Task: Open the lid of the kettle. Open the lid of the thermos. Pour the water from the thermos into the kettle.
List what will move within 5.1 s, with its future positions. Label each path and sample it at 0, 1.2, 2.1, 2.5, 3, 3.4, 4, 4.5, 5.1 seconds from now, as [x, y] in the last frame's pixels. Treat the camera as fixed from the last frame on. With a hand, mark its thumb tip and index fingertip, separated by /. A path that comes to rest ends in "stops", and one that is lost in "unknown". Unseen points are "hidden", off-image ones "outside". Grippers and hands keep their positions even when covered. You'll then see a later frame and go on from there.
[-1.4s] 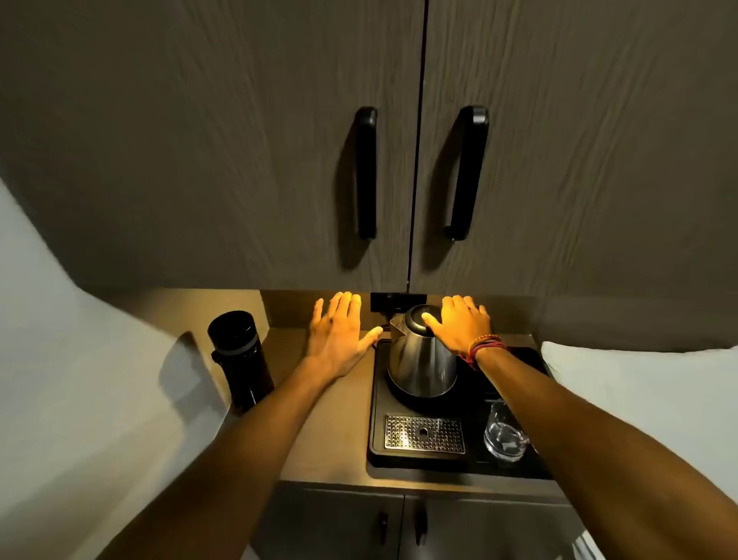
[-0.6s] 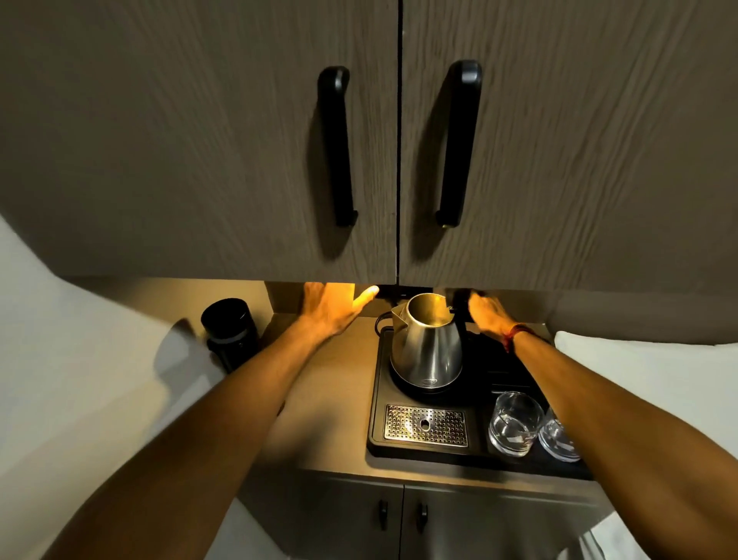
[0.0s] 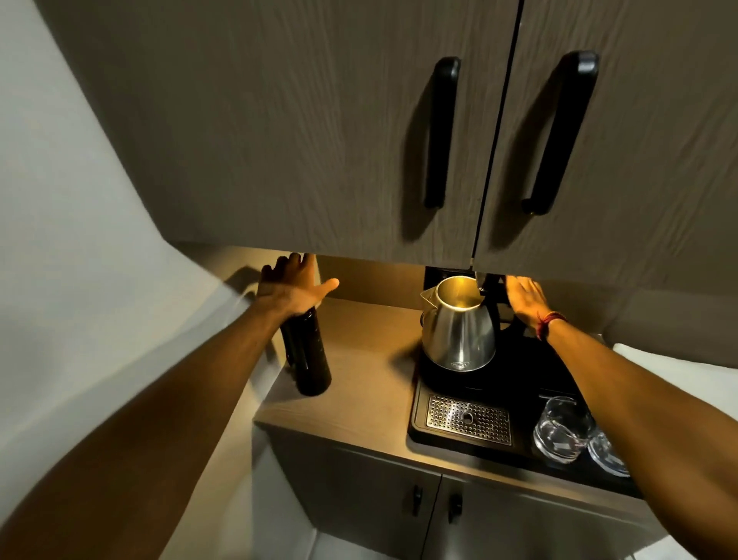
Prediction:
stainless steel electric kettle: [459, 329] [375, 342] stops
black thermos bottle: [306, 346] [306, 346] [305, 347] [309, 344] [309, 332] [306, 321] stops
round black thermos lid: [288, 284] [351, 378] [343, 405] stops
left hand: [334, 283]/[308, 257] [363, 388]/[345, 360] [321, 320]/[276, 301] [331, 333]/[295, 316] [340, 331]/[314, 302] [341, 334]/[321, 299] [333, 336]/[320, 300] stops
right hand: [513, 287]/[508, 299] [407, 309]/[404, 290] [408, 313]/[399, 285] [408, 314]/[403, 286] [407, 313]/[411, 285] [408, 310]/[411, 286] [404, 312]/[410, 284] [399, 303]/[414, 295] [396, 298]/[416, 296]

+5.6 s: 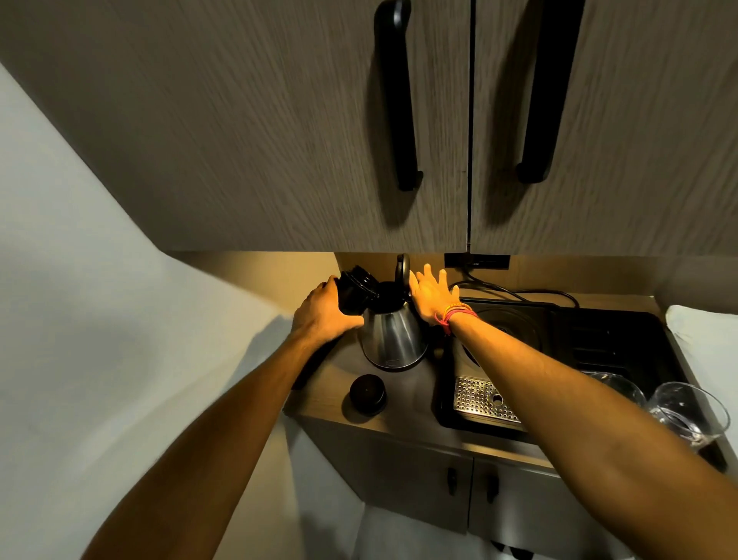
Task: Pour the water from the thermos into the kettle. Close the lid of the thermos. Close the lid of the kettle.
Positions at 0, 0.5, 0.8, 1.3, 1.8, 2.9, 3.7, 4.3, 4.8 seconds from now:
stainless steel electric kettle: [392, 329] [389, 328] [384, 331] [374, 336] [356, 341] [356, 341] [382, 333] [395, 327] [457, 302]
black thermos bottle: [332, 321] [321, 336] [318, 337] [314, 333] [314, 333] [319, 341] [317, 329] stops
round black thermos lid: [368, 393] [368, 393] [368, 393] [369, 393] [350, 374] [306, 287] [300, 290] stops
left hand: [362, 321]/[339, 288] [338, 330]/[306, 314] [336, 340]/[306, 326] [371, 394]/[348, 385] [363, 384]/[345, 351] [313, 311]/[305, 270] [394, 326]/[381, 287] [409, 321]/[385, 290] [477, 293]/[451, 267]
right hand: [421, 301]/[413, 272] [392, 284]/[400, 286] [370, 289]/[382, 272] [363, 304]/[366, 280] [331, 332]/[335, 277] [298, 334]/[315, 303] [414, 308]/[423, 295] [425, 296]/[428, 286] [495, 267]/[497, 273]

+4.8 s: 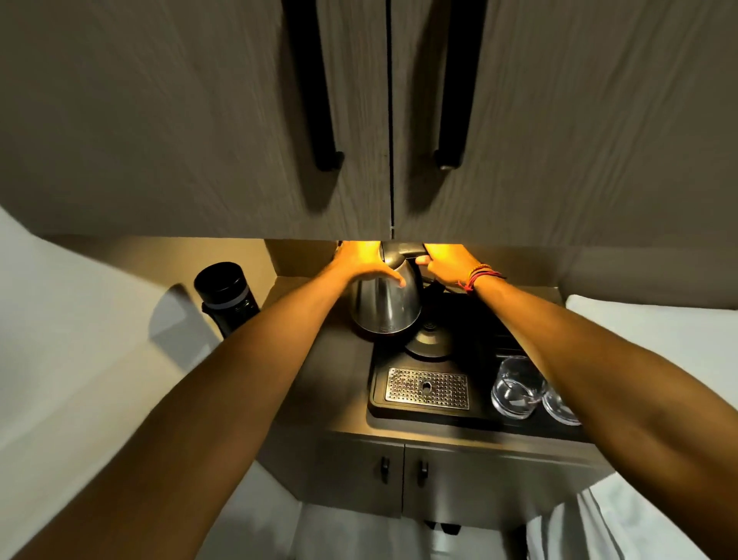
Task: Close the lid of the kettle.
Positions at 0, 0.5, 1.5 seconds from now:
stainless steel electric kettle: [385, 294] [433, 305] [440, 313]
left hand: [404, 285]/[381, 260] [462, 297]/[432, 263] [444, 310]/[417, 255]
right hand: [422, 260]/[424, 265] [477, 277]/[476, 270] [484, 299]/[496, 264]

